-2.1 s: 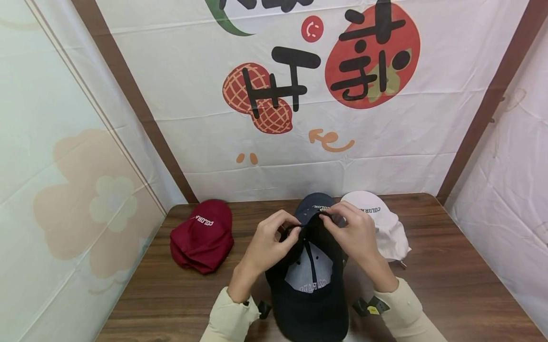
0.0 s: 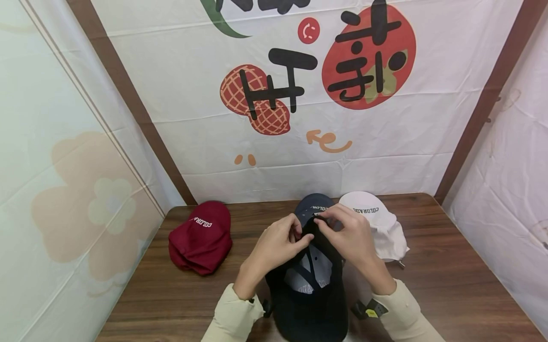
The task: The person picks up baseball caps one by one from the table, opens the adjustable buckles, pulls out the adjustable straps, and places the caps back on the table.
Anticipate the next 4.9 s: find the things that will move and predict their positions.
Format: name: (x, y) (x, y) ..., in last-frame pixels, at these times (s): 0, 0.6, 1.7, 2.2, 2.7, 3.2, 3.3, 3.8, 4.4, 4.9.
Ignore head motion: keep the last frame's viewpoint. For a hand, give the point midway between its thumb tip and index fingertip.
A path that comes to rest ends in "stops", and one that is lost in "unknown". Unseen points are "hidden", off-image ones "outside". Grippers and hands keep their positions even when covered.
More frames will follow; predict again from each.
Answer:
black baseball cap: (307, 280) (308, 280) (303, 279) (295, 274) (288, 267) (282, 262) (281, 262) (281, 254) (279, 233) (279, 218)
left hand: (294, 235) (290, 234) (276, 222) (265, 217) (255, 212) (249, 209) (249, 209) (248, 206) stops
right hand: (307, 219) (307, 221) (303, 223) (300, 227) (300, 232) (301, 247) (301, 248) (300, 242) (295, 228) (299, 217)

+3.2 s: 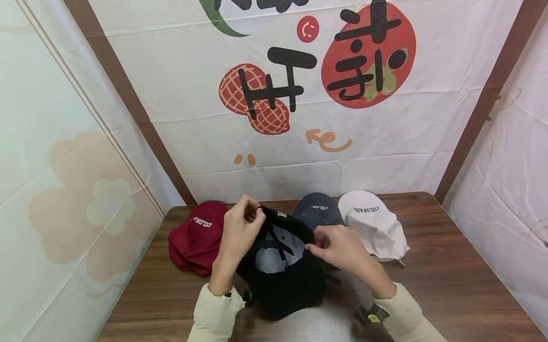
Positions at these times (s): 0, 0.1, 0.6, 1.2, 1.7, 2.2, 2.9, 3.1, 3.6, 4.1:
black baseball cap: (282, 262) (281, 262) (280, 254) (278, 233) (279, 217) (286, 201) (300, 192) (305, 192) (322, 195) (333, 196)
left hand: (249, 209) (248, 209) (247, 206) (246, 203) (251, 204) (262, 206) (281, 208) (287, 208) (303, 209) (316, 210)
right hand: (301, 247) (301, 248) (300, 242) (295, 228) (298, 216) (310, 207) (328, 194) (332, 193) (348, 190) (358, 188)

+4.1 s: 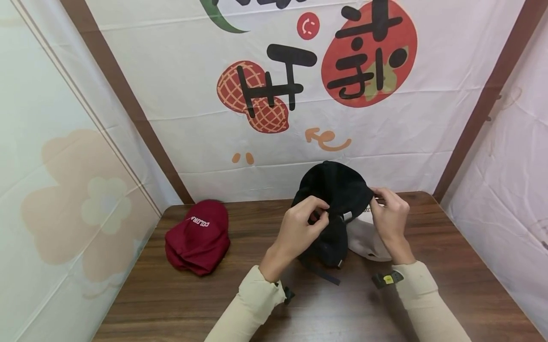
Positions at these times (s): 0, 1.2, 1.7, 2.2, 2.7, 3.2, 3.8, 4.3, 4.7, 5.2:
black baseball cap: (332, 196) (342, 218) (342, 219) (342, 220) (340, 221) (338, 223) (343, 220) stops
left hand: (315, 210) (332, 235) (332, 237) (329, 239) (321, 237) (309, 235) (285, 232) (261, 231) (241, 234) (213, 241)
right hand: (358, 188) (364, 205) (359, 206) (358, 206) (352, 204) (343, 205) (329, 211) (306, 220) (283, 226) (273, 232)

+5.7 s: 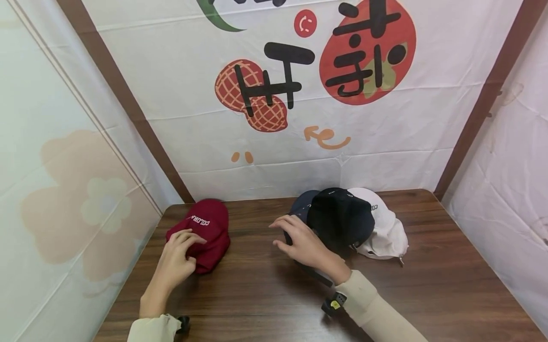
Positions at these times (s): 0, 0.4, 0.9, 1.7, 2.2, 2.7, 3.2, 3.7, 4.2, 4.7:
dark red baseball cap: (199, 236) (198, 236) (199, 234) (211, 241) (216, 244) (220, 246) (226, 246) (233, 246) (238, 247) (248, 246)
left hand: (186, 249) (180, 251) (184, 246) (196, 232) (201, 224) (203, 221) (209, 217) (215, 215) (219, 213) (227, 212)
right hand: (260, 234) (256, 238) (252, 243) (249, 245) (248, 242) (245, 243) (247, 235) (251, 230) (254, 228) (262, 222)

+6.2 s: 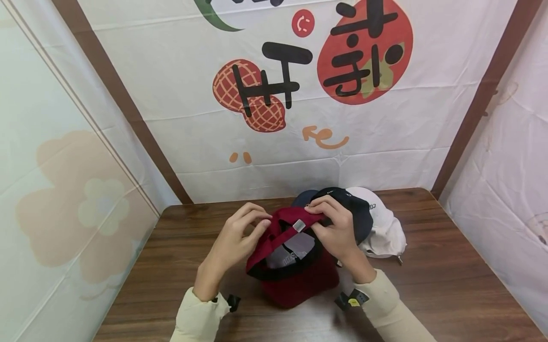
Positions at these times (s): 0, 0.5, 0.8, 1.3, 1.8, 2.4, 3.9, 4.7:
dark red baseball cap: (291, 257) (300, 257) (302, 258) (306, 257) (312, 257) (314, 262) (314, 269) (314, 272)
left hand: (259, 222) (272, 237) (264, 232) (267, 225) (277, 222) (292, 221) (307, 221) (306, 221)
right hand: (295, 211) (302, 210) (306, 209) (310, 212) (316, 215) (319, 217) (314, 219) (311, 226)

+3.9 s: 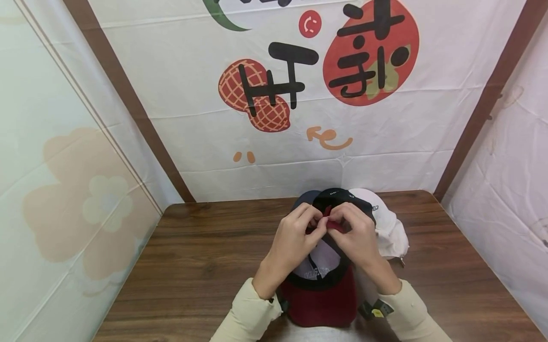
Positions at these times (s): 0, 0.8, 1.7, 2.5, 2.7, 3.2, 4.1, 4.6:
left hand: (312, 221) (310, 221) (308, 219) (305, 224) (305, 224) (303, 224) (299, 224) (296, 224)

